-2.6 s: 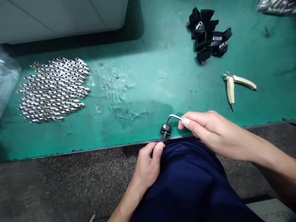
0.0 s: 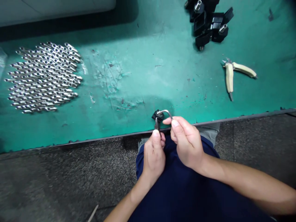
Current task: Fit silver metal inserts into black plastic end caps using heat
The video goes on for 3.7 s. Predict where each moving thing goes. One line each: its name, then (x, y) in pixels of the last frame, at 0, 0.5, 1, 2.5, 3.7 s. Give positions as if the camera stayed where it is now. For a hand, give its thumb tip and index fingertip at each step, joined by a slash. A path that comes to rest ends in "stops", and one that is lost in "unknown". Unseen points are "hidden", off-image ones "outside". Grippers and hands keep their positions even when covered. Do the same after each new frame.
L-shaped metal hex key: (171, 117) (168, 117) (173, 115) (170, 105) (178, 105)
red and black handled pliers: (157, 126) (156, 125) (160, 126) (163, 129) (164, 129)
black plastic end cap: (158, 116) (156, 115) (160, 115) (166, 119) (166, 120)
silver metal insert: (159, 113) (157, 111) (162, 112) (166, 113) (170, 113)
left hand: (155, 132)/(165, 142) (157, 130)/(170, 141) (158, 133)/(168, 142) (162, 134)/(162, 142) (162, 135)/(162, 138)
right hand: (174, 123)/(163, 123) (171, 126)/(166, 111) (176, 125)/(170, 109) (175, 107)/(166, 112) (183, 107)/(173, 110)

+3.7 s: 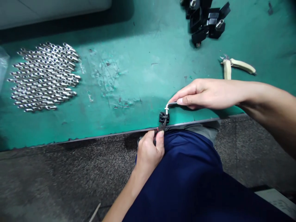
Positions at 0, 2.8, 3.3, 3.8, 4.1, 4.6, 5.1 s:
L-shaped metal hex key: (174, 103) (40, 88) (154, 57) (175, 68) (187, 74) (224, 61) (228, 56)
red and black handled pliers: (162, 128) hidden hidden hidden hidden (186, 14) (189, 20)
right hand: (179, 104)/(170, 107) (46, 91)/(42, 85) (158, 66)/(155, 60) unknown

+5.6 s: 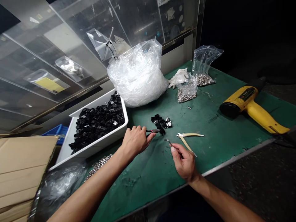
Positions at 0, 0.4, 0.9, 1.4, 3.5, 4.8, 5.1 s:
L-shaped metal hex key: (170, 144) (170, 144) (170, 144) (170, 144) (166, 166) stops
red and black handled pliers: (153, 131) (153, 133) (151, 131) (152, 134) (126, 163) (129, 164) (129, 163)
black plastic end cap with silver insert: (162, 131) (161, 131) (161, 130) (161, 133) (126, 153) (129, 155) (129, 154)
yellow heat gun: (244, 99) (244, 99) (244, 99) (244, 99) (213, 135) (195, 148) (197, 146)
left hand: (155, 134)/(144, 134) (157, 134)/(145, 135) (154, 132)/(143, 134) (157, 134)/(146, 136) (121, 168)/(136, 160) (125, 169)/(137, 160) (124, 170)/(137, 160)
right hand: (173, 150)/(169, 147) (173, 149)/(170, 146) (173, 149)/(169, 146) (173, 149)/(169, 146) (200, 169)/(190, 161) (186, 175)/(179, 171) (188, 173)/(179, 168)

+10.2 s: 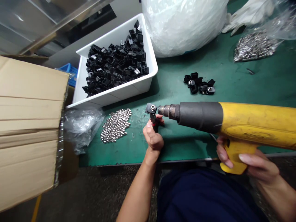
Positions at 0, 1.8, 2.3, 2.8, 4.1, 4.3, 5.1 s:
yellow heat gun: (236, 121) (234, 135) hidden hidden (229, 134) stops
left hand: (149, 123)/(162, 117) (146, 121)/(151, 115) unknown
right hand: (243, 154)/(220, 140) (222, 160)/(212, 154) unknown

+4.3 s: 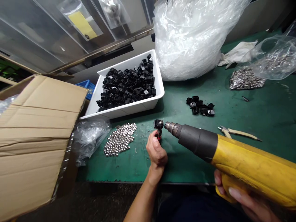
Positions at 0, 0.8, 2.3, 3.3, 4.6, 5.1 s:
red and black handled pliers: (159, 134) (159, 134) (156, 148) (159, 150) (163, 151) (164, 152)
black plastic end cap with silver insert: (158, 124) (159, 124) (161, 137) (168, 140) (174, 145) (175, 144)
yellow heat gun: (232, 158) (232, 157) (259, 145) (252, 144) (265, 145) (264, 142)
left hand: (153, 138)/(159, 132) (154, 139)/(159, 131) (154, 145)/(165, 162) (158, 146)/(168, 164) (162, 148)/(169, 168) (162, 148)/(169, 168)
right hand: (229, 185)/(219, 182) (228, 184)/(219, 178) (268, 178)/(242, 165) (266, 180)/(237, 164) (284, 184)/(249, 166) (283, 181)/(248, 164)

